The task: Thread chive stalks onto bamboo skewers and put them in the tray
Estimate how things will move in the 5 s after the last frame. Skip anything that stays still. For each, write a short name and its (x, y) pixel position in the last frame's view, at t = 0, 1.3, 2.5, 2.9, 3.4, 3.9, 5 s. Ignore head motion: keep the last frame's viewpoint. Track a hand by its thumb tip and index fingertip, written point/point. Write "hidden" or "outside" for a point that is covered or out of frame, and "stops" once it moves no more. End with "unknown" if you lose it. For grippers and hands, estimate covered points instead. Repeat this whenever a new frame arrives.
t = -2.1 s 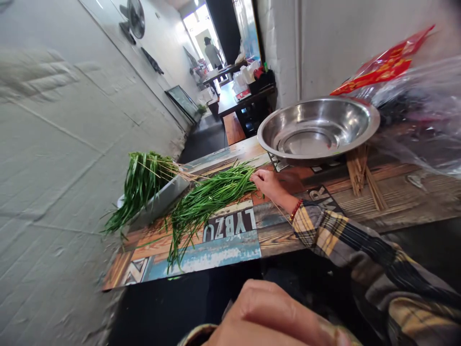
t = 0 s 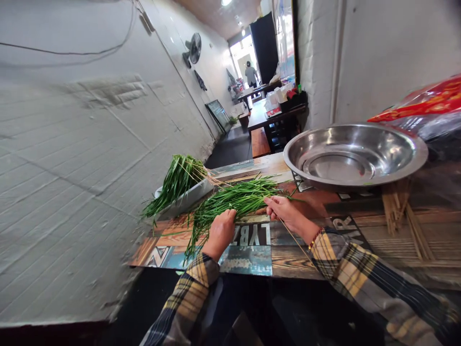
small bunch of green chive stalks: (236, 211) (224, 211) (229, 217) stops
left hand: (230, 222)/(236, 216) (256, 192)/(259, 193) (259, 197)/(262, 198) stops
right hand: (264, 198)/(268, 208) (266, 198)/(264, 198) (264, 201)/(264, 201) (264, 201)/(262, 201) (264, 201)/(263, 202) (262, 200)/(265, 205) (263, 204)/(268, 212)

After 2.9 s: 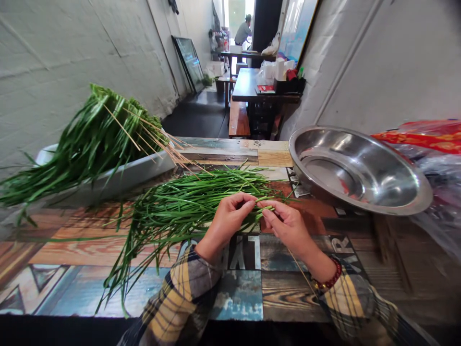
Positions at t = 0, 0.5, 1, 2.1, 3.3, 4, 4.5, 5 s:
small bunch of green chive stalks: (205, 227) (204, 227) (203, 226) (200, 229) (195, 233) (193, 233) (200, 231) (200, 231)
left hand: (257, 202)/(258, 204) (258, 204)/(259, 206) (256, 203)/(257, 208) (256, 204)/(258, 209) (237, 195)/(242, 190) (237, 195)/(237, 199) (250, 203)/(256, 203) (252, 204)/(255, 208)
right hand: (263, 211)/(256, 207) (263, 211)/(257, 208) (263, 210)/(261, 215) (262, 215)/(264, 227) (260, 211)/(262, 217) (260, 211)/(262, 219) (261, 211)/(258, 212) (262, 211)/(257, 209)

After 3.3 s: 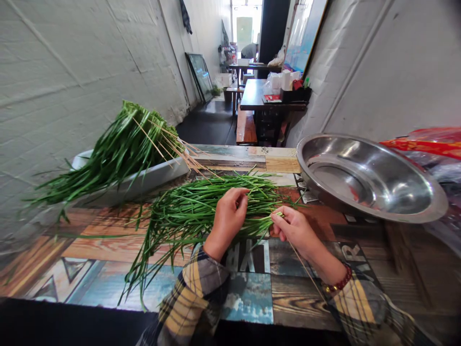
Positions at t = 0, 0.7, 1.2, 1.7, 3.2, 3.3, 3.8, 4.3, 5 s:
left hand: (247, 198)/(252, 194) (247, 198)/(247, 202) (260, 206)/(265, 207) (262, 208)/(265, 211) (262, 208)/(266, 213) (262, 208)/(266, 213) (263, 208)/(266, 214) (264, 211)/(269, 215) (243, 198)/(246, 198)
right hand: (270, 214)/(272, 221) (270, 214)/(271, 222) (271, 214)/(268, 216) (272, 214)/(267, 212) (271, 217)/(264, 211) (271, 216)/(265, 212) (271, 216)/(268, 204) (271, 215)/(269, 207) (271, 212)/(269, 216)

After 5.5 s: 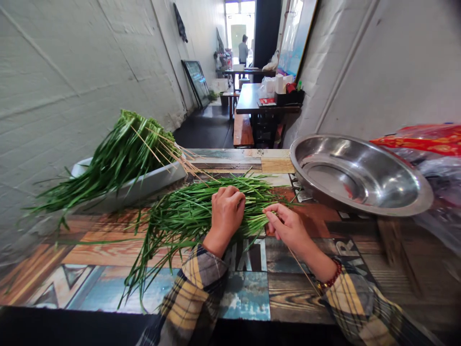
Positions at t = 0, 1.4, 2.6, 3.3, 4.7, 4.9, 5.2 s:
left hand: (244, 199)/(246, 202) (258, 206)/(260, 209) (260, 208)/(263, 213) (242, 201)/(245, 202) (257, 208)/(262, 206) (257, 208)/(262, 210) (256, 206)/(259, 210)

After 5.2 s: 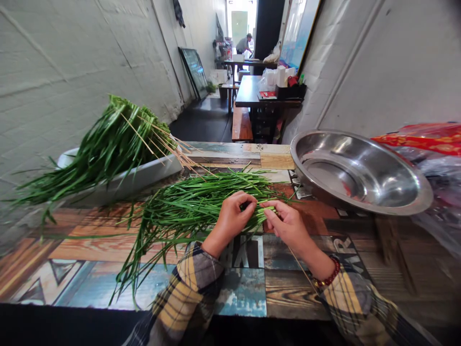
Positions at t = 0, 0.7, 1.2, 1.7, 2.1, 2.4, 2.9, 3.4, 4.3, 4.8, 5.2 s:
left hand: (254, 203)/(257, 207) (255, 204)/(259, 209) (255, 204)/(260, 210) (256, 206)/(261, 212) (259, 209)/(262, 216) (244, 197)/(250, 198) (241, 203)/(242, 201) (250, 202)/(252, 205) (255, 203)/(258, 208) stops

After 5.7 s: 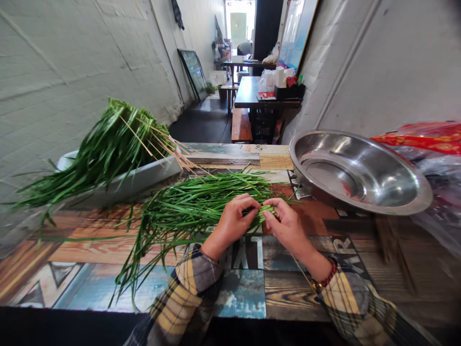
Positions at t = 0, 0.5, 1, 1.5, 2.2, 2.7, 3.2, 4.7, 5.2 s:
left hand: (257, 209)/(261, 213) (239, 198)/(242, 199) (240, 199)/(242, 202) (245, 199)/(249, 199) (245, 197)/(249, 196) (252, 202)/(257, 203) (254, 204)/(259, 205) stops

